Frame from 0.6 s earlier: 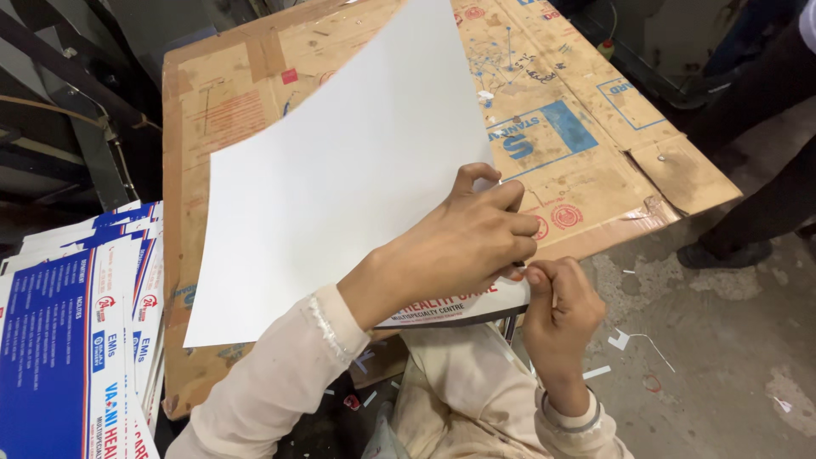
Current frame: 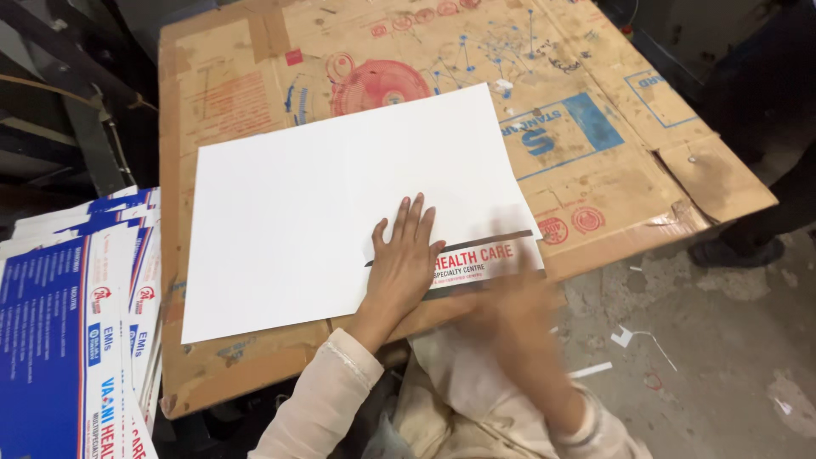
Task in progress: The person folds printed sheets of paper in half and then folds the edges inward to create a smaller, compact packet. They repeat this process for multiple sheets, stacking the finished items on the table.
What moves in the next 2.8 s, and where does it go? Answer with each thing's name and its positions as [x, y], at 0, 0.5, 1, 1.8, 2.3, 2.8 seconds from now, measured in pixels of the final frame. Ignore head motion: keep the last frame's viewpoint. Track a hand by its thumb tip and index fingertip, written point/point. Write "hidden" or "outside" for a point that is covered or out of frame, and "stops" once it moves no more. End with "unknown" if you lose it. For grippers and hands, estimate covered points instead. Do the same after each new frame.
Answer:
white sheet with printed Vaani Health Care flap: [354, 214] [352, 210] [353, 212] [367, 232] [362, 215] hidden
left hand: [438, 241]/[424, 207] [400, 244]/[397, 202] [438, 255]/[422, 213] [257, 385]/[184, 337] [232, 304]/[168, 291] [58, 441]/outside
right hand: [472, 324]/[464, 287] [432, 283]/[444, 208] [480, 255]/[496, 196] [537, 296]/[515, 272] [520, 301]/[501, 253] unknown

